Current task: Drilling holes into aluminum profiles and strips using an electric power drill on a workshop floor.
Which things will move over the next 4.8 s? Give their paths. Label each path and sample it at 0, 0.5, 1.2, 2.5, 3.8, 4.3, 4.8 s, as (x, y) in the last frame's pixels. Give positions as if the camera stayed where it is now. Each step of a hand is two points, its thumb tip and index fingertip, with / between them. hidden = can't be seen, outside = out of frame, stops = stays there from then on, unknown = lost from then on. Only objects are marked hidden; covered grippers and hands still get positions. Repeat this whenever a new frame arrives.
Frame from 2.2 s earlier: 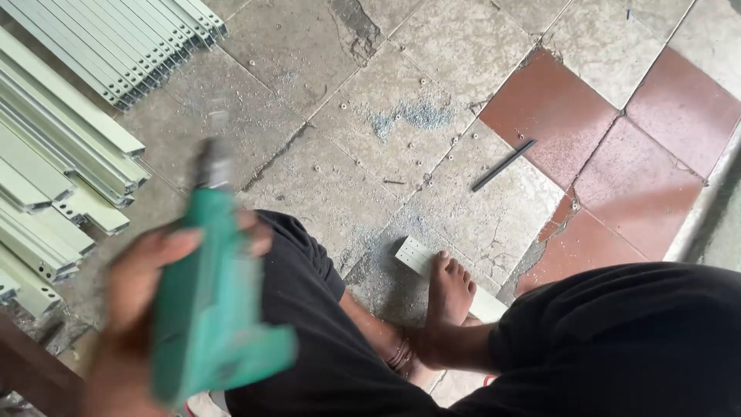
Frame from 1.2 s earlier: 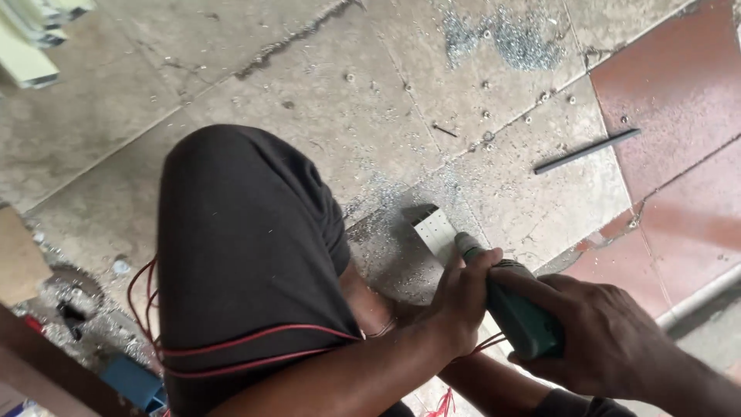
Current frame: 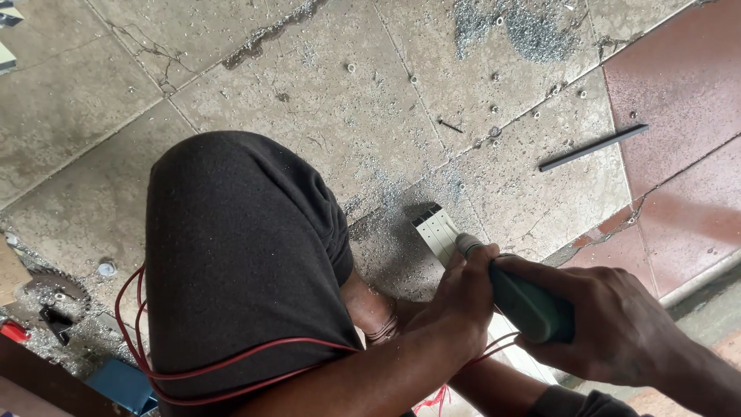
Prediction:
green electric drill with red cord: (523, 299) (525, 308) (521, 296) (517, 306) (506, 301) (498, 297) (496, 292)
left hand: (488, 244)/(489, 247) (491, 254)/(493, 261) (481, 245)/(488, 246) (463, 248)/(476, 244) (464, 257)/(479, 242) (461, 252)/(478, 242) (458, 250)/(476, 247)
right hand: (527, 348)/(502, 261) (540, 355)/(506, 268) (532, 345)/(498, 256) (527, 352)/(493, 268) (527, 353)/(488, 273) (516, 347)/(479, 269) (511, 342)/(471, 265)

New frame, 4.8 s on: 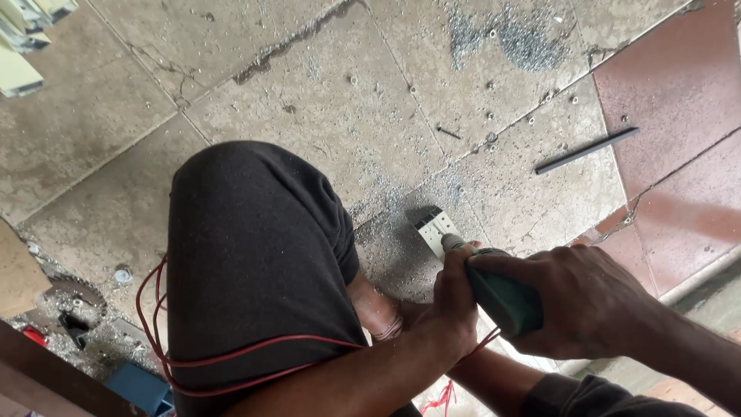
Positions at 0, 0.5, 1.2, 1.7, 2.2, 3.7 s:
green electric drill with red cord: (501, 290) (504, 292) (504, 312) (503, 305) (506, 312) (493, 288)
left hand: (463, 249)/(481, 246) (462, 250)/(482, 247) (462, 264)/(479, 248) (463, 261)/(478, 245) (468, 267)/(481, 241) (466, 254)/(485, 243)
right hand: (518, 338)/(477, 263) (515, 338)/(476, 260) (532, 367)/(487, 281) (522, 354)/(479, 275) (517, 363)/(478, 278) (515, 347)/(481, 268)

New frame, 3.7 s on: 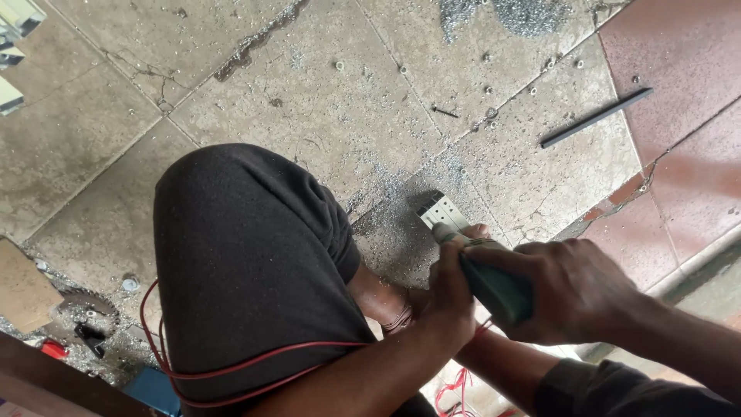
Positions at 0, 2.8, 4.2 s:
green electric drill with red cord: (493, 278) (58, 221) (58, 221)
left hand: (462, 246)/(482, 233) (261, 164)/(208, 92) (588, 310)/(590, 219)

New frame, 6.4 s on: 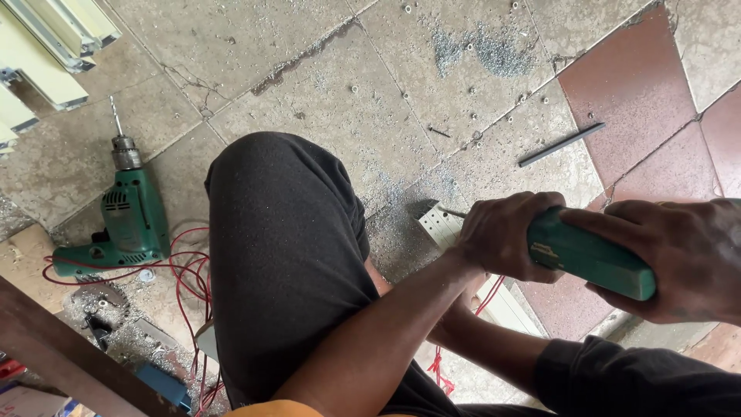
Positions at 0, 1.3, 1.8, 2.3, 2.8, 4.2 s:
green electric drill with thicker bit: (579, 249) (576, 259) (576, 264) (573, 265) stops
left hand: (561, 270)/(562, 204) (562, 279)/(560, 215) (562, 283)/(559, 218) (561, 282)/(558, 218) stops
right hand: (599, 288)/(566, 215) (606, 300)/(564, 224) (605, 310)/(557, 232) (605, 313)/(553, 233) (605, 317)/(558, 242) (605, 313)/(550, 234)

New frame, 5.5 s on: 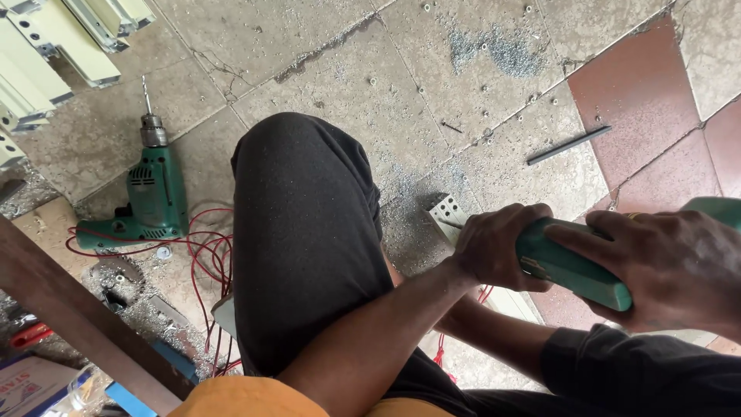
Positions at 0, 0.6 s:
right hand: (604, 312)/(554, 232) (594, 293)/(547, 231)

